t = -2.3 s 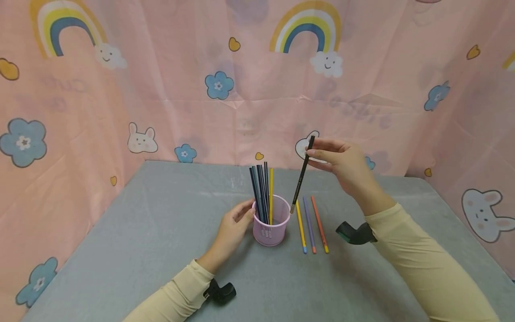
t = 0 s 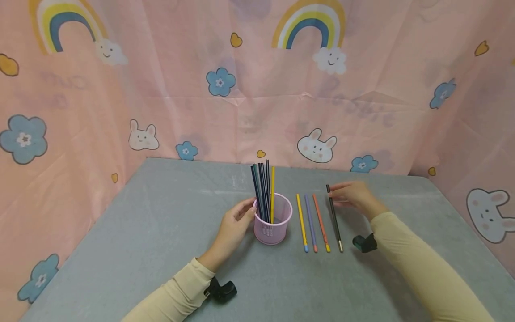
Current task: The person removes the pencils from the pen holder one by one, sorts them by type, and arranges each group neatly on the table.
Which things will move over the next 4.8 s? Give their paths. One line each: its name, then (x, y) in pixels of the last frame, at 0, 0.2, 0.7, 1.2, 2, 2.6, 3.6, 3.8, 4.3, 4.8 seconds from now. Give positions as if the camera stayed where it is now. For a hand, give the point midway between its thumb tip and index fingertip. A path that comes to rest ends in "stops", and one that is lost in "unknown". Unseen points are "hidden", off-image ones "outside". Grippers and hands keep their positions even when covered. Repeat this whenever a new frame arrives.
yellow pencil with blue eraser: (273, 198) (273, 198) (273, 198) (273, 198) (273, 198) (273, 198) (283, 190) (288, 184) (305, 172) (326, 179)
right hand: (334, 190) (333, 193) (330, 199) (329, 190) (294, 177) (281, 174) (291, 163) (297, 158) (318, 144) (337, 151)

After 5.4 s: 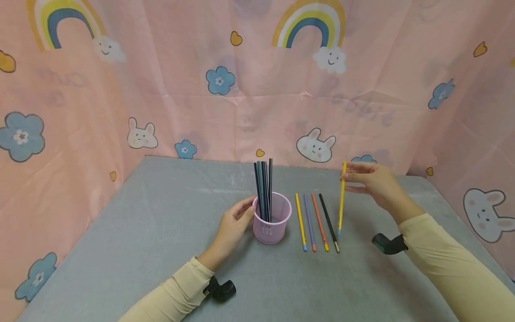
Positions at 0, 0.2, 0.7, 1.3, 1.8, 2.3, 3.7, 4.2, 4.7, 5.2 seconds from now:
yellow pencil with blue eraser: (342, 199) (344, 202) (344, 213) (340, 219) stops
right hand: (347, 168) (347, 172) (344, 184) (339, 193) (336, 198) (336, 200) (298, 198) (293, 201) stops

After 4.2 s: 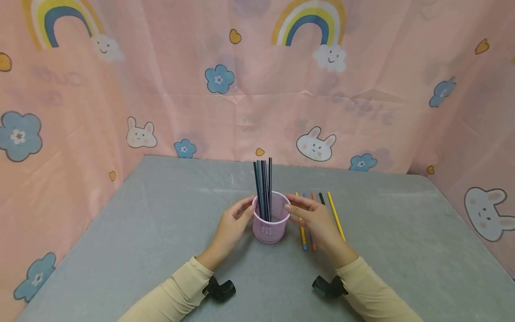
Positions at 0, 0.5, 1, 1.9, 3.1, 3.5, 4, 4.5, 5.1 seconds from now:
navy striped pencil: hidden (258, 193) (258, 193) (260, 194) (244, 173) (238, 191) (236, 206) (235, 213) (235, 220)
left hand: (263, 201) (264, 201) (260, 186) (268, 180) (252, 154) (246, 168) (246, 180) (246, 189) (247, 199)

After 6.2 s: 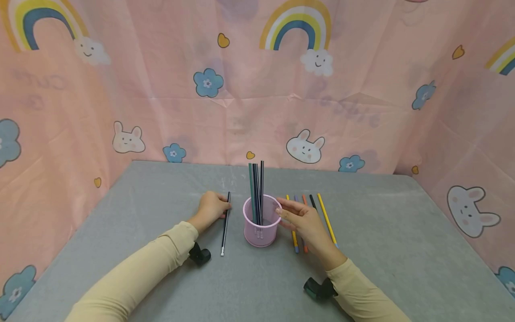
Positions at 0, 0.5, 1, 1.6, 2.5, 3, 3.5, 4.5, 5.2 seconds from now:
teal striped pencil: (253, 195) (253, 195) (253, 195) (253, 195) (253, 195) (251, 191) (243, 182) (223, 180) (218, 194)
left hand: (238, 204) (236, 202) (235, 188) (252, 186) (261, 184) (259, 179) (249, 166) (228, 163) (227, 175)

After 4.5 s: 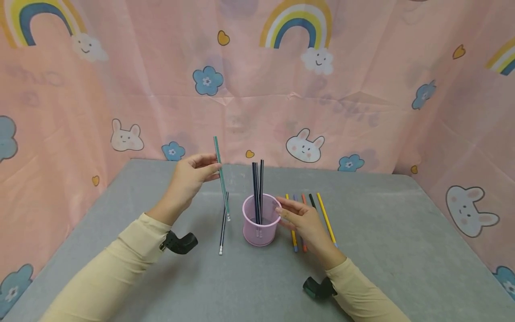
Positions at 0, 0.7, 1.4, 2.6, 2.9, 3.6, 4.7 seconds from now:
teal striped pencil: (222, 179) (217, 193) (214, 212) (211, 222) stops
left hand: (228, 162) (226, 174) (226, 194) (223, 206) (223, 198) (251, 186) (264, 182)

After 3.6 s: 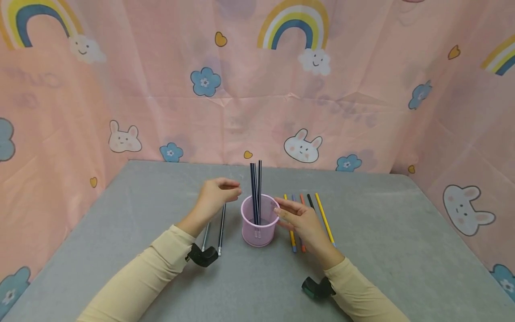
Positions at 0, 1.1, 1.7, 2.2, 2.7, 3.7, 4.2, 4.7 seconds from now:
navy striped pencil: (253, 195) (254, 195) (254, 194) (255, 189) (253, 177) (226, 174) (210, 197) (201, 211)
left hand: (249, 187) (262, 182) (262, 182) (263, 172) (259, 158) (231, 154) (219, 175) (214, 190)

